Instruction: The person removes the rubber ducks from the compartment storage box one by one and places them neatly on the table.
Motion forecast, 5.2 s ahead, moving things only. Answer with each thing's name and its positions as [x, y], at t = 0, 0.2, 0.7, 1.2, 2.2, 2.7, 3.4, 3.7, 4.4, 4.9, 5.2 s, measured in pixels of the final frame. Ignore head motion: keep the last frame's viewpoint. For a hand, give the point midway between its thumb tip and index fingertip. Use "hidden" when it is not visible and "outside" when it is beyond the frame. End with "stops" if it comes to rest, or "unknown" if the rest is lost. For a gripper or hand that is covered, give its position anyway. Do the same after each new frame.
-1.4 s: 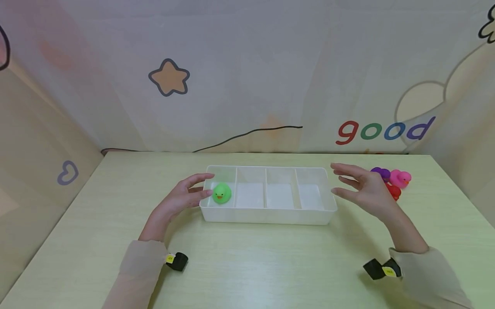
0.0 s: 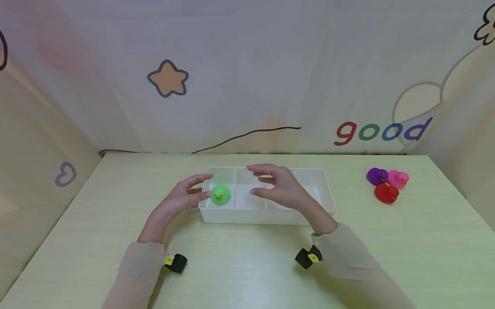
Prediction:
green rubber duck: [220, 195] [220, 195] [220, 195] [220, 195] [214, 193] [220, 186] [239, 180] [254, 176] [290, 172] [319, 171] [338, 172]
right hand: [253, 179] [242, 179] [224, 181] [218, 188] [223, 190] [221, 183] [241, 177] [256, 174] [291, 169] [319, 167] [338, 169]

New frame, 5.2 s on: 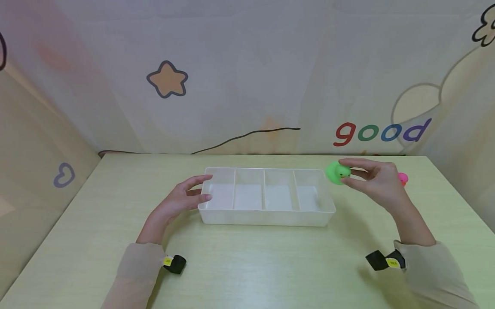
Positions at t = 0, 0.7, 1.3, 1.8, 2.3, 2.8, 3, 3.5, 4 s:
green rubber duck: [337, 173] [376, 177] [399, 178] [410, 184] [410, 190] [409, 195] stops
right hand: [337, 170] [372, 171] [393, 173] [401, 177] [404, 184] [398, 188] stops

